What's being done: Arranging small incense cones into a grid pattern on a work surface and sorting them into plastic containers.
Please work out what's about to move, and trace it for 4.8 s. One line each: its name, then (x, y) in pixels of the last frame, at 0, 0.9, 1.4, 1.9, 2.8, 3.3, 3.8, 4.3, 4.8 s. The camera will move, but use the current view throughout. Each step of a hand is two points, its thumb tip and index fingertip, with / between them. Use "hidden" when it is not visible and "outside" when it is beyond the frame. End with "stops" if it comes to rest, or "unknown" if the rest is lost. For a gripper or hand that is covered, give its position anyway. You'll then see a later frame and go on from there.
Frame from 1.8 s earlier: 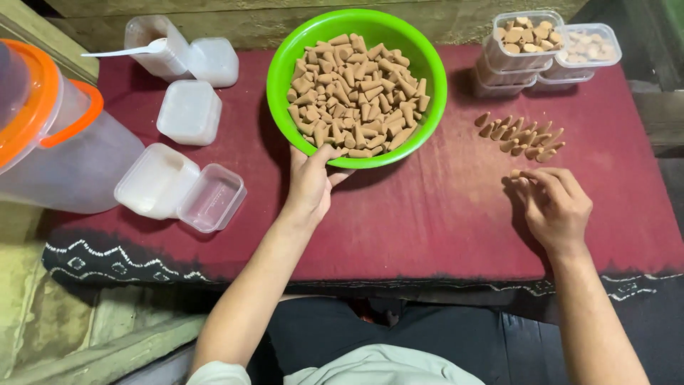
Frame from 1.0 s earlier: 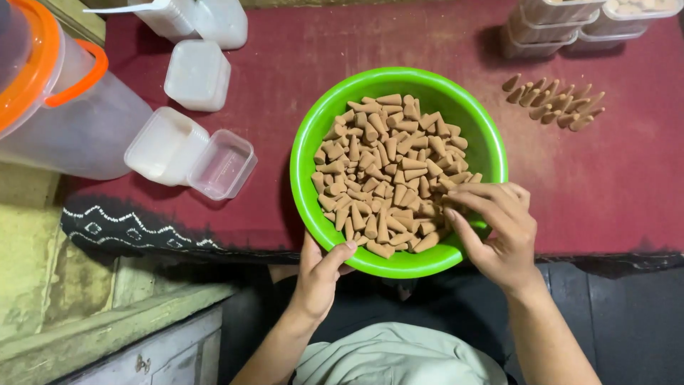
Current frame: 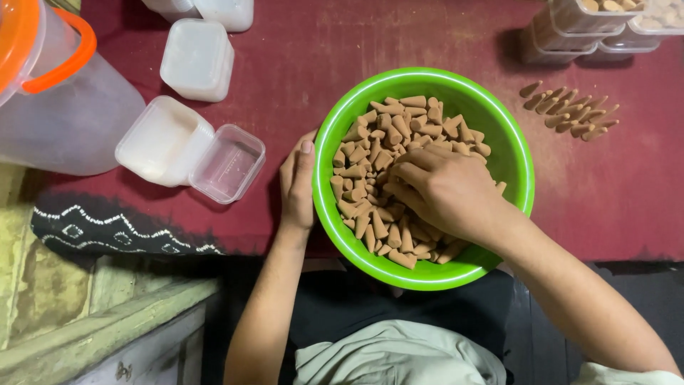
green plastic bowl of incense cones: (423, 179) (408, 179) (408, 181) (416, 177) stops
small brown incense cone: hidden (589, 110) (548, 116) hidden hidden hidden hidden hidden hidden
small brown incense cone: hidden hidden hidden hidden (425, 151) (477, 122) (516, 100) hidden hidden
left hand: (311, 137)/(338, 123) (318, 148)/(330, 133) (318, 149)/(332, 134) (317, 146)/(331, 132) (323, 141)/(339, 123) (318, 148)/(332, 134) stops
right hand: (394, 187)/(398, 174) (600, 114)/(598, 109) (548, 117)/(554, 114) (549, 104)/(546, 104) (456, 150)/(455, 148) (542, 94)/(530, 97) (532, 100)/(526, 99) (419, 136)/(405, 126) (497, 86)/(488, 89)

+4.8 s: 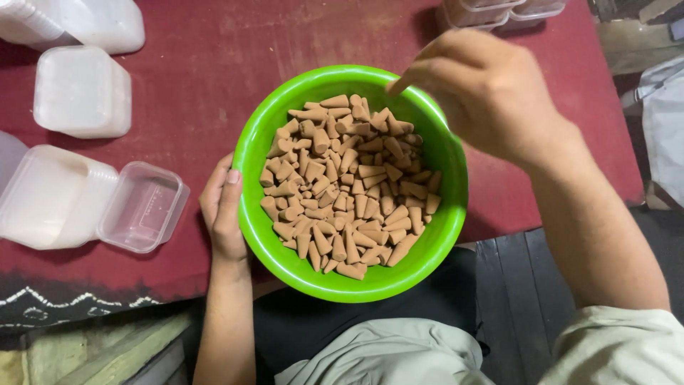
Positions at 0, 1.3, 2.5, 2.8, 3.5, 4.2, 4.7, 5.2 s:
small brown incense cone: hidden hidden (528, 115) (467, 102) (415, 139) hidden hidden hidden
right hand: (403, 80)/(397, 84) (380, 149)/(381, 133) (533, 115)/(534, 107) (470, 102)/(469, 100) (414, 152)/(411, 134) (361, 126)/(360, 109) (348, 118)/(345, 104) (308, 127)/(295, 103)

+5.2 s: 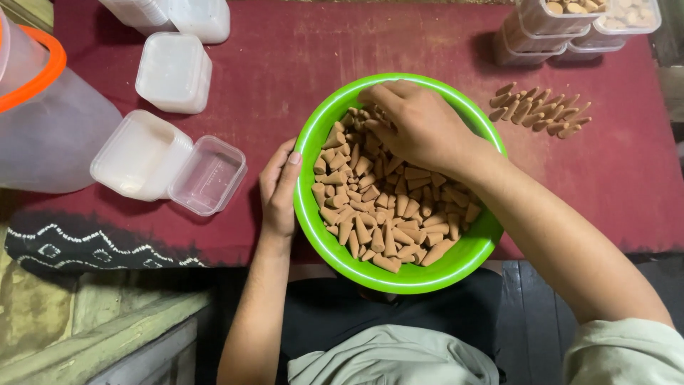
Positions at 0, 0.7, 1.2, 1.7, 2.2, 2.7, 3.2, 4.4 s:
small brown incense cone: hidden (553, 89) (557, 144) (558, 142) (565, 142) (562, 136) stops
right hand: (368, 125)/(361, 101) (536, 100)/(547, 93) (564, 150)/(557, 142) (558, 149)/(557, 137) (557, 147)/(564, 135) (467, 159)/(464, 144) (468, 178)/(465, 171) (562, 147)/(568, 152)

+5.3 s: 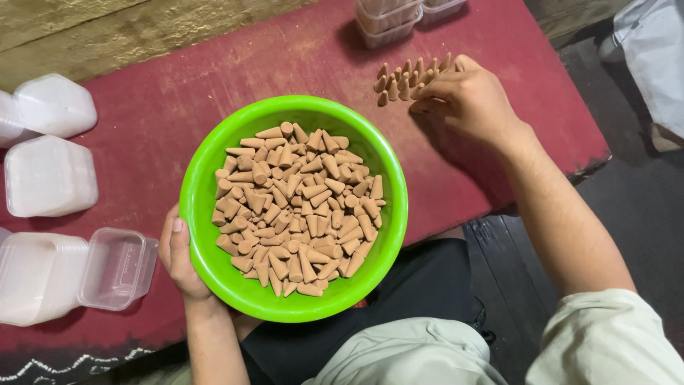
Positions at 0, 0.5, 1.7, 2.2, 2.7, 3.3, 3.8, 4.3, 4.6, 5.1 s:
small brown incense cone: hidden hidden hidden hidden hidden hidden (320, 239) (384, 201) (429, 155) (432, 167)
left hand: (177, 222)/(198, 199) (178, 222)/(199, 201) (174, 218)/(196, 194) (173, 217)/(196, 196) (173, 216)/(195, 195) (173, 218)/(194, 194) (171, 213)/(192, 188) (172, 214)/(190, 187) (174, 214)/(192, 187) (176, 217)/(194, 192)
right hand: (411, 111)/(415, 103) (410, 108)/(410, 104) (382, 203)/(364, 197) (373, 233)/(337, 223) (369, 226)/(336, 219) (354, 242)/(335, 230) (341, 231)/(332, 233) (393, 199)/(396, 197) (432, 156)/(430, 149) (431, 176)/(432, 164)

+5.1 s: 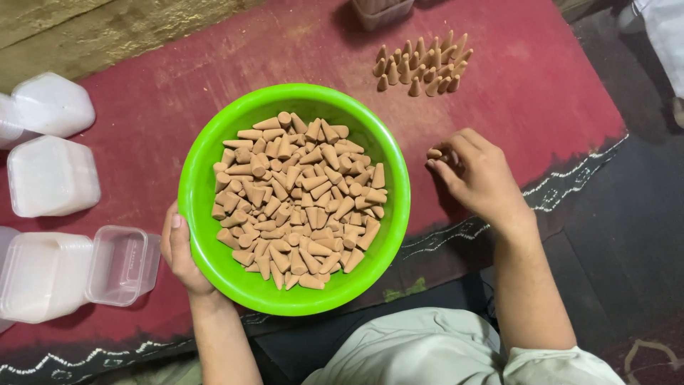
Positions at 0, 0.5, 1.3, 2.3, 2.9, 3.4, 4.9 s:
green plastic bowl of incense cones: (294, 199) (295, 200) (295, 202) (296, 202) (295, 198) (295, 196) (291, 185)
small brown incense cone: (435, 154) (433, 155) (392, 94) hidden (402, 91) stops
left hand: (175, 214)/(193, 189) (174, 214)/(195, 191) (178, 219)/(199, 197) (175, 215)/(192, 191) (174, 210)/(190, 185) (175, 208)/(189, 181) (235, 269)/(203, 221)
right hand: (434, 163)/(436, 151) (437, 153)/(431, 148) (390, 98)/(391, 90) (392, 121)/(385, 109) (380, 193)/(370, 143) (380, 192)/(367, 174) (420, 186)/(391, 172)

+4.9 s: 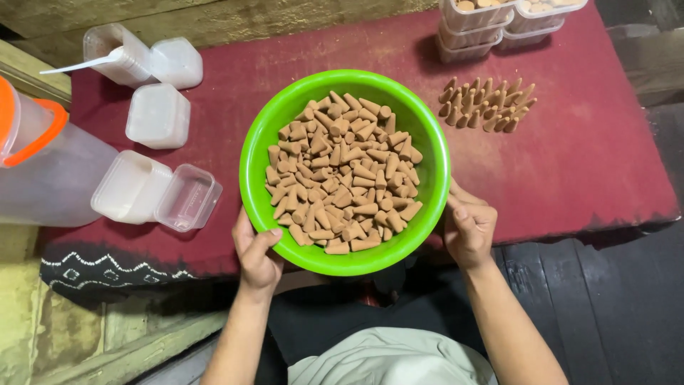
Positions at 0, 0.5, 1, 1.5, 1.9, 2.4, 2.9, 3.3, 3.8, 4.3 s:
green plastic bowl of incense cones: (345, 172) (340, 163) (340, 164) (344, 165) (344, 167) (338, 175) (330, 178) (331, 175) (341, 168) (350, 167)
left hand: (278, 231)/(263, 184) (249, 166)/(217, 140) (371, 163)/(378, 157) (371, 142)/(365, 133) (367, 140)/(361, 132) (370, 140)/(362, 137) (355, 131)/(345, 119) (346, 101)/(339, 104) (347, 98)/(344, 117) (441, 134)/(446, 132)
right hand: (458, 201)/(434, 184) (439, 189)/(429, 180) (439, 185)/(425, 180) (438, 186)/(423, 181) (438, 187)/(425, 180) (437, 185)/(425, 178) (437, 183)/(428, 175) (437, 185)/(429, 178) (434, 190)/(426, 182) (478, 173)/(491, 147)

